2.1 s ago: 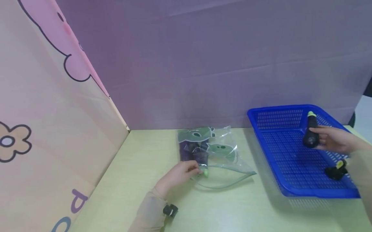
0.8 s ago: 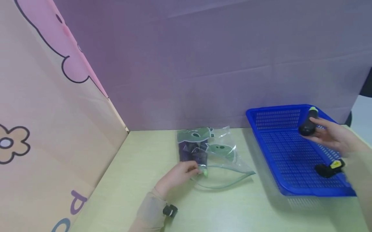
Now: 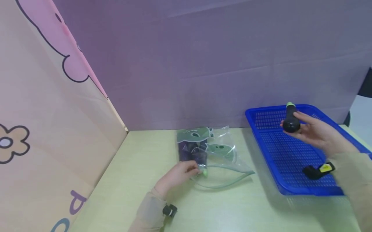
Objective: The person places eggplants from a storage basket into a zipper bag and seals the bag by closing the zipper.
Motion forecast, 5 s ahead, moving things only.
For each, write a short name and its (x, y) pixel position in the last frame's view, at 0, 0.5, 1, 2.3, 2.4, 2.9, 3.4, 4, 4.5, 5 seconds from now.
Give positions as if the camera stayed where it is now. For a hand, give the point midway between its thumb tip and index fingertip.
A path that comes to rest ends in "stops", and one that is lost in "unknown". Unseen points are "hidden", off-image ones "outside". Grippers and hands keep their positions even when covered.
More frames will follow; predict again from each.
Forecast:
dark purple eggplant with green stem: (291, 119) (283, 120) (281, 122) (249, 144) (246, 146) (231, 160) (219, 177) (217, 189) (217, 196) (215, 190)
right hand: (297, 112) (290, 114) (286, 116) (254, 135) (250, 137) (235, 149) (219, 164) (214, 175) (213, 183) (213, 179)

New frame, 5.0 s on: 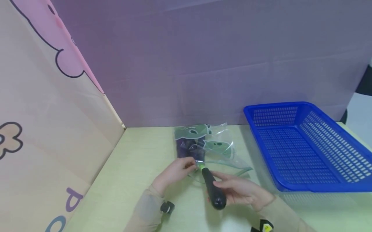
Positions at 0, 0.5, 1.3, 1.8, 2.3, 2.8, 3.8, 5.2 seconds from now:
dark purple eggplant with green stem: (213, 188) (213, 185) (216, 173) (215, 169) (212, 167) (211, 166) (210, 160) (210, 155)
right hand: (212, 177) (212, 175) (216, 168) (215, 165) (213, 165) (213, 164) (212, 161) (211, 149)

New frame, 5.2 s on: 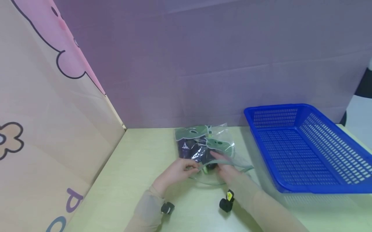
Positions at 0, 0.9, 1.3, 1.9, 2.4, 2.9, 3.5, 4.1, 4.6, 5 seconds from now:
right hand: (212, 150) (211, 149) (210, 150) (209, 152) (211, 157) (216, 164) (218, 170) (221, 163) (223, 170) (231, 178)

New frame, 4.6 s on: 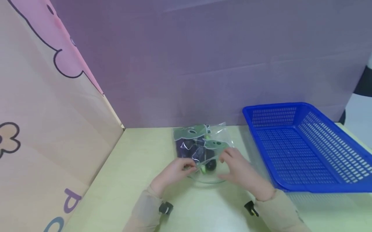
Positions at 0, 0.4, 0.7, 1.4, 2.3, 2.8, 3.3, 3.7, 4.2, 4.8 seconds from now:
left hand: (198, 169) (197, 172) (197, 175) (196, 179) (184, 174) (178, 173) (176, 171) (178, 166) stops
right hand: (221, 170) (230, 178) (234, 181) (237, 177) (232, 163) (235, 169) (236, 169) (216, 169) (193, 166) (183, 165)

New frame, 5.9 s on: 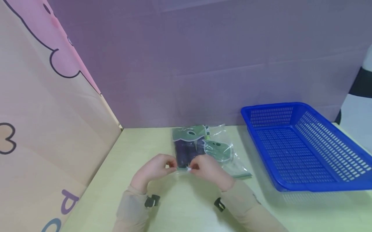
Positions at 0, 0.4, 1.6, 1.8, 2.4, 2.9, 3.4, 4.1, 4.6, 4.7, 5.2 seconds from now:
right hand: (190, 170) (190, 171) (194, 173) (195, 172) (199, 173) (204, 173) (208, 175) (212, 174) (216, 174) stops

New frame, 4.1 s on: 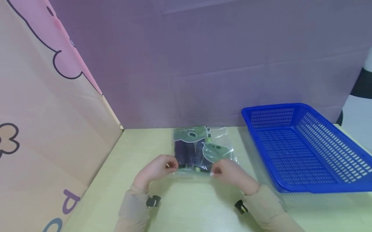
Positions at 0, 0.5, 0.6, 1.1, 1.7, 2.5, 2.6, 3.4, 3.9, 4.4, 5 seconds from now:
left hand: (177, 170) (177, 170) (177, 170) (176, 169) (176, 170) (173, 170) (173, 169) (171, 170) stops
right hand: (213, 175) (217, 175) (218, 175) (217, 175) (220, 176) (225, 174) (225, 174) (230, 175) (233, 173) (235, 173) (237, 173)

